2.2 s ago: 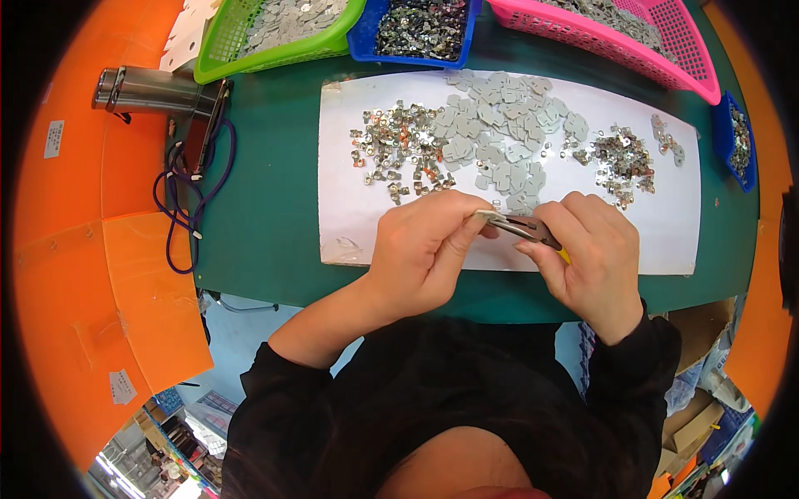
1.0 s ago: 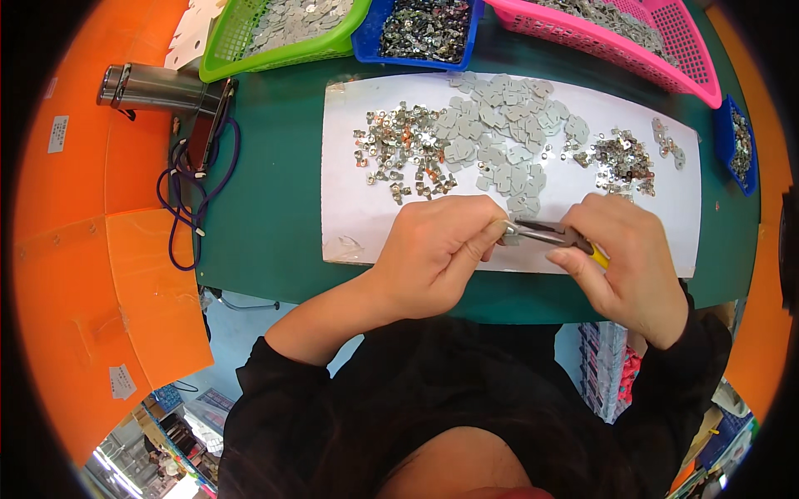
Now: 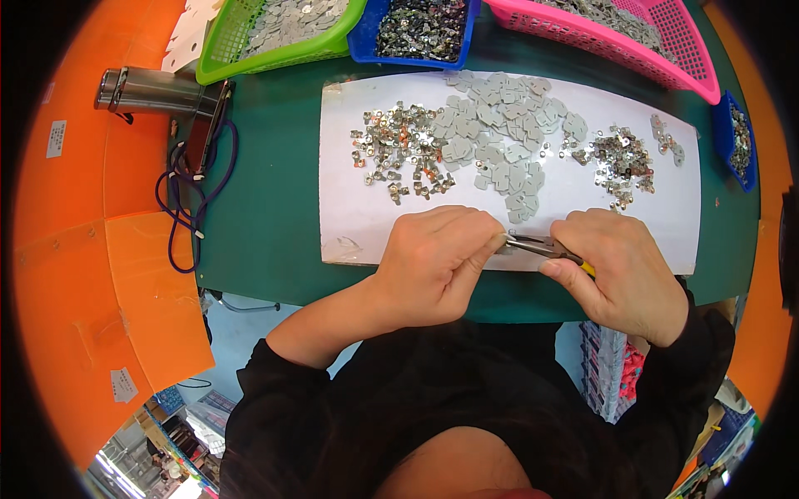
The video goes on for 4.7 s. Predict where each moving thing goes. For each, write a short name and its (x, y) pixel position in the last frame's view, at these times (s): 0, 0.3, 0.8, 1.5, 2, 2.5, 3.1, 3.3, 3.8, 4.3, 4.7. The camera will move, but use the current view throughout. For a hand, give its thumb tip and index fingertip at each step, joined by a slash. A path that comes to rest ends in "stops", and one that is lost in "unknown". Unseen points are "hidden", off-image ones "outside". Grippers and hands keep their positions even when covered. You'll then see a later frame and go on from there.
yellow-handled needle-nose pliers: (556, 248) (555, 250) (553, 257) (529, 272) (450, 216) (451, 224) (479, 233) (435, 212) (520, 191) (603, 194) (517, 198)
small flat gray plate: (503, 245) (504, 246) (496, 248) (478, 271) (358, 175) (372, 171) (370, 183) (363, 182) (369, 171) (452, 158) (465, 168)
small silver metal clip: hidden hidden hidden hidden hidden hidden hidden hidden hidden (456, 185) (474, 194)
left hand: (492, 232)/(492, 245) (491, 235)/(494, 247) (487, 242)/(489, 261) (468, 273)/(467, 279) (332, 173)/(370, 186) (348, 168)/(383, 178) (361, 185)/(386, 189) (348, 185)/(372, 187) (359, 177)/(384, 177) (431, 151)/(467, 157) (442, 162)/(483, 157)
right hand: (549, 270)/(573, 256) (551, 274)/(573, 256) (549, 275)/(571, 257) (537, 282)/(560, 270) (475, 206)/(459, 187) (481, 209)/(464, 199) (501, 228)/(476, 203) (458, 224)/(443, 199) (498, 190)/(501, 181) (559, 193)/(564, 173) (496, 199)/(495, 183)

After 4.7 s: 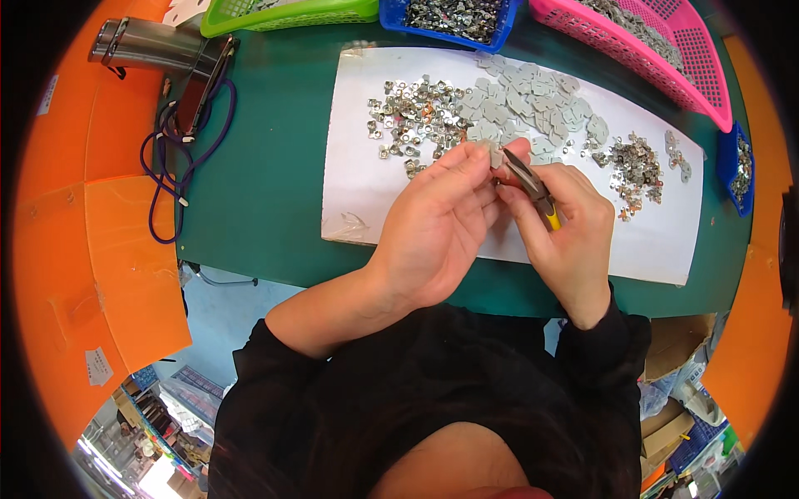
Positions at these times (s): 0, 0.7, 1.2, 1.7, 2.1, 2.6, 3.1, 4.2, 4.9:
yellow-handled needle-nose pliers: (537, 191) (536, 189) (590, 178) (569, 198) (569, 206) (574, 214) (573, 220) (554, 207) (572, 245)
small flat gray plate: (492, 153) (493, 158) (505, 173) (505, 202) (495, 218) (496, 218) (499, 217) (495, 254) (476, 224)
small silver metal clip: (496, 181) (499, 182) (538, 184) (522, 203) (510, 222) (510, 219) (511, 220) (502, 249) (487, 216)
left hand: (470, 144)/(510, 145) (484, 153)/(507, 166) (493, 179)/(510, 178) (497, 200)/(517, 210) (492, 224)/(502, 230) (490, 215)/(503, 232) (483, 199)/(496, 234) (485, 232)/(487, 227) (480, 220)/(491, 196)
right hand: (516, 189)/(517, 173) (515, 187)/(519, 177) (545, 181)/(546, 181) (532, 204)/(531, 199) (524, 221)/(522, 214) (526, 220)/(525, 205) (518, 222)/(522, 210) (511, 241)/(518, 243) (531, 236)/(528, 202)

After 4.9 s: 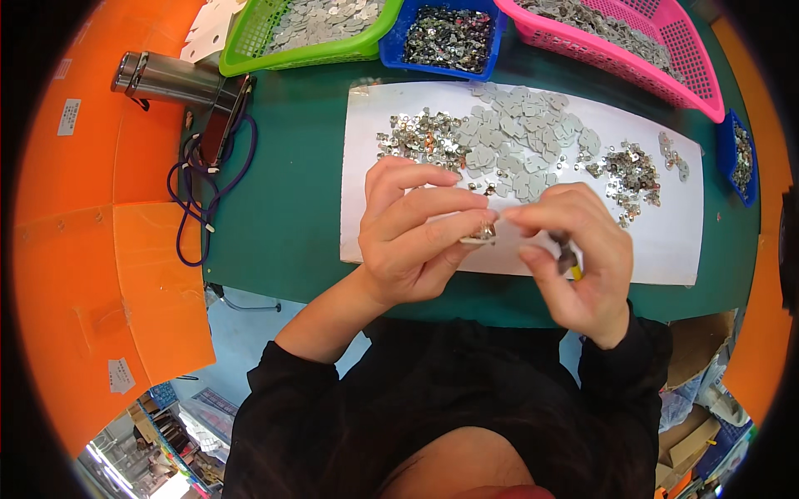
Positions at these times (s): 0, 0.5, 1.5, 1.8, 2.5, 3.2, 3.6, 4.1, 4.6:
yellow-handled needle-nose pliers: (567, 253) (539, 241) (537, 238) (546, 230) (524, 246) (525, 241) (537, 239) stops
small flat gray plate: (477, 240) (480, 247) (486, 244) (467, 196) (484, 209) (478, 206) (489, 201) stops
small silver metal clip: (487, 232) (489, 240) (495, 237) (481, 206) hidden hidden hidden hidden hidden
left hand: (482, 236)/(488, 213) (486, 246)/(490, 225) (484, 230)/(492, 213) (472, 206)/(479, 205) (482, 217)/(490, 223) (476, 208)/(483, 212) (484, 203)/(492, 215) stops
right hand: (529, 249)/(521, 216) (548, 215)/(543, 186) (554, 221)/(548, 192) (537, 242)/(542, 236) (521, 256)/(522, 307) (512, 256)/(534, 262) (521, 248)/(543, 256) stops

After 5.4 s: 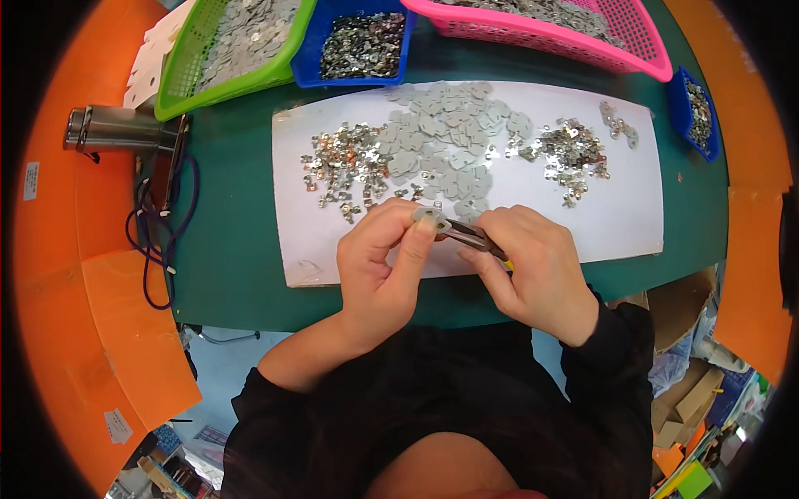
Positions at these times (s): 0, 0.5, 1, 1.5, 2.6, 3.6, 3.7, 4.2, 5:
yellow-handled needle-nose pliers: (482, 240) (534, 228) (531, 242) (506, 278) (651, 231) (548, 165) (537, 160) (525, 171) (525, 248)
small flat gray plate: (431, 220) (473, 229) (469, 227) (467, 239) hidden hidden hidden hidden hidden
small flat gray plate: hidden hidden hidden hidden hidden (419, 175) (422, 173) (448, 202) (447, 220)
small silver metal contact: hidden hidden hidden hidden hidden hidden hidden (469, 178) (458, 241)
left hand: (423, 222)/(433, 232) (474, 238)/(475, 235) (459, 239)/(467, 219) (453, 264)/(466, 215) (446, 207)/(444, 178) (421, 181)/(432, 154) (422, 181)/(430, 152) (449, 210)/(451, 186) (444, 225)/(455, 207)
right hand: (470, 252)/(490, 244) (493, 226)/(500, 219) (492, 229)/(499, 216) (500, 245)/(496, 231) (645, 230)/(627, 213) (540, 166)/(544, 150) (529, 161)/(530, 144) (485, 182)/(500, 174) (470, 243)/(474, 229)

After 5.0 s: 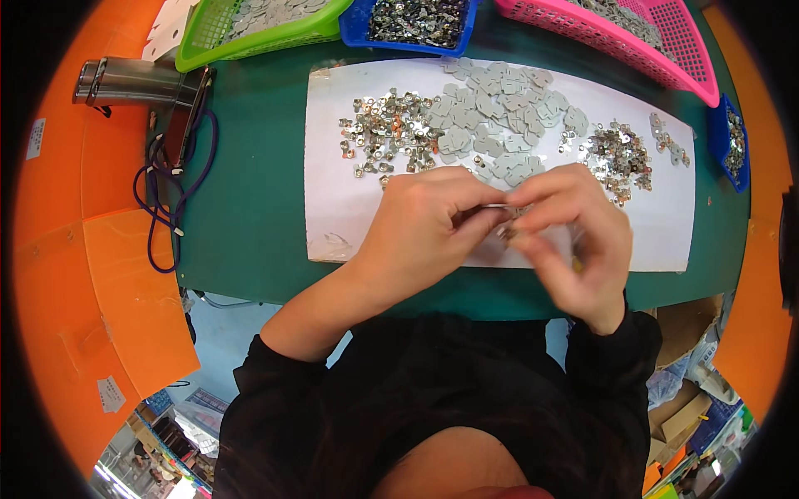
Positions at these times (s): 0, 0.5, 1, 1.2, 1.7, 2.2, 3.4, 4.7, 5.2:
yellow-handled needle-nose pliers: (578, 249) (603, 203) (568, 195) (563, 203) (565, 232) (560, 223) (563, 235) (562, 233) (555, 220)
small flat gray plate: (496, 207) (513, 201) (508, 209) (508, 217) (495, 222) (499, 220) (499, 232) (494, 222) (492, 207)
small silver metal contact: (509, 232) (540, 201) (517, 204) (512, 210) (504, 218) (505, 214) (503, 228) hidden hidden
left hand: (491, 212)/(507, 194) (500, 203)/(508, 190) (503, 217)/(505, 177) (501, 220)/(511, 193) (477, 221)/(502, 202) (480, 220)/(504, 202) (482, 224)/(497, 210) (485, 220)/(493, 224) (483, 204)/(496, 211)
right hand: (520, 236)/(530, 222) (544, 208)/(553, 201) (528, 204)/(538, 201) (533, 212)/(540, 205) (571, 233)/(567, 206) (577, 227)/(563, 195) (586, 241)/(574, 203) (584, 237)/(572, 196) (575, 224)/(564, 182)

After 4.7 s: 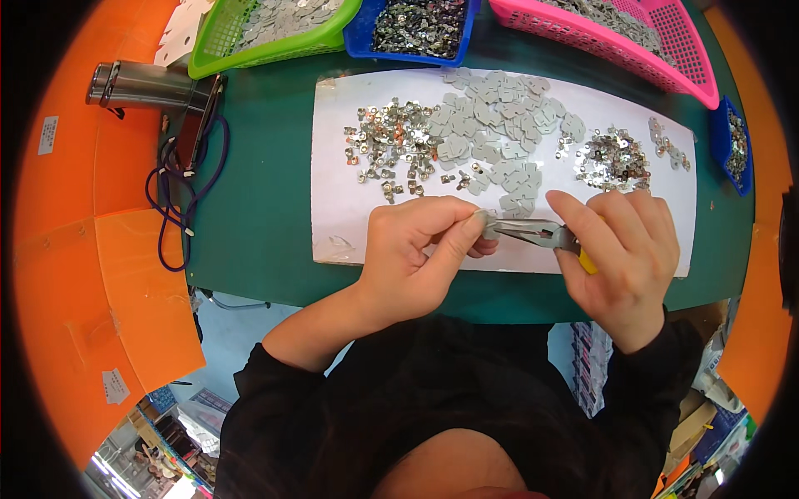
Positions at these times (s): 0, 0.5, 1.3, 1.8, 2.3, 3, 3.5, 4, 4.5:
yellow-handled needle-nose pliers: (556, 236) (548, 223) (552, 234) (563, 238) (558, 242) (555, 255) (552, 260) (542, 254) (584, 248)
small flat gray plate: (488, 226) (486, 211) (497, 207) (495, 230) (496, 244) (491, 256) (492, 257) (486, 249) (419, 234)
left hand: (479, 224)/(487, 228) (476, 208)/(490, 215) (483, 199)/(493, 214) (475, 227)/(484, 226) (471, 242)/(487, 238) (482, 246)/(482, 255) (488, 248)/(487, 260) (483, 235)/(484, 254) (415, 236)/(423, 239)
right hand: (578, 240)/(563, 200) (570, 228)/(556, 186) (567, 225)/(566, 210) (568, 251)/(571, 233) (574, 255)/(576, 231) (555, 272)/(570, 258) (546, 282)/(563, 272) (533, 276)/(548, 276) (580, 245)/(582, 233)

